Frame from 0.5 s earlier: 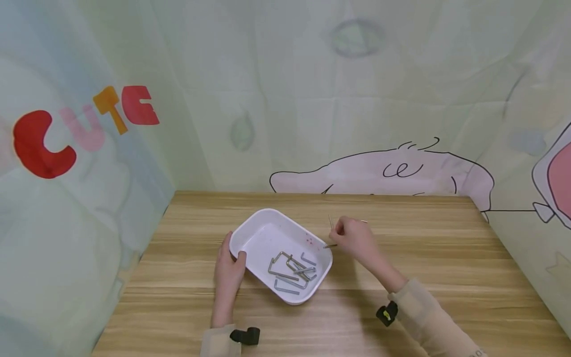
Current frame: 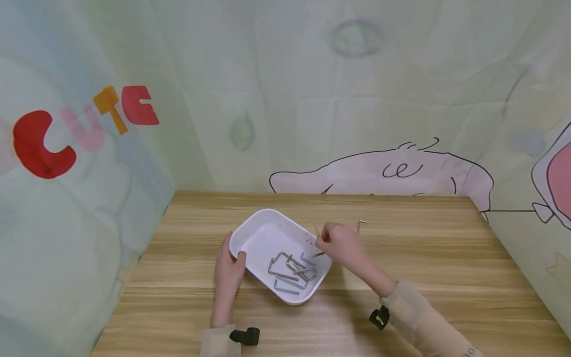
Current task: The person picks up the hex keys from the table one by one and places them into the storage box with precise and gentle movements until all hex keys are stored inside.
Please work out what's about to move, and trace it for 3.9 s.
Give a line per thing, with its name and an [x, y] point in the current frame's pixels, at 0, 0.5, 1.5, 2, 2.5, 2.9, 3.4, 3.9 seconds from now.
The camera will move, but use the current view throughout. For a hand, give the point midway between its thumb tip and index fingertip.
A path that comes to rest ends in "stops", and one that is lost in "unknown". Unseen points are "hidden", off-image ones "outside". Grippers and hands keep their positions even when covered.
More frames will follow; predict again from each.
long silver hex key: [319, 238] [308, 246] [289, 265] [287, 270] stops
right hand: [310, 241] [300, 248] [281, 266] [281, 271] [281, 270] [283, 266] [288, 262] [293, 256]

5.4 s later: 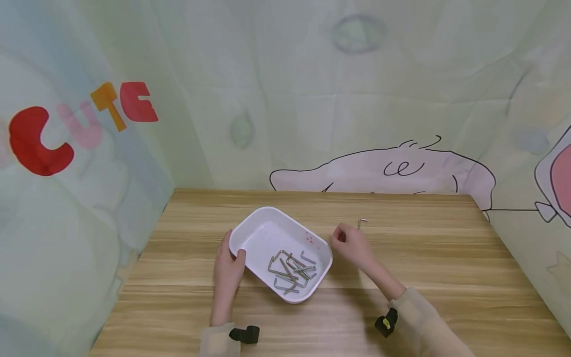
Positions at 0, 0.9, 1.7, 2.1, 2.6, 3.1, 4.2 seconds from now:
right hand: [321, 239] [335, 233] [349, 231] [348, 229] [348, 230] [348, 231] [343, 235]

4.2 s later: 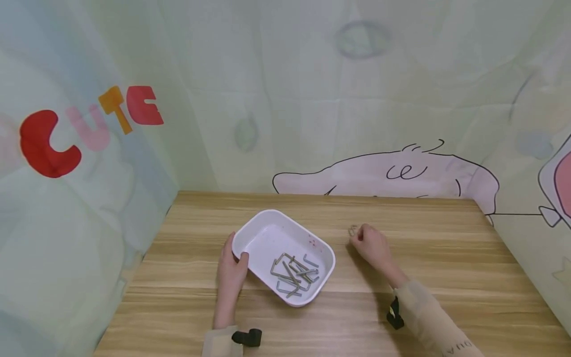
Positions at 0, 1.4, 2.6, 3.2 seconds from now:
short silver hex key: [352, 231] [328, 230] [288, 256] [275, 266]
right hand: [345, 238] [322, 238] [286, 262] [275, 271]

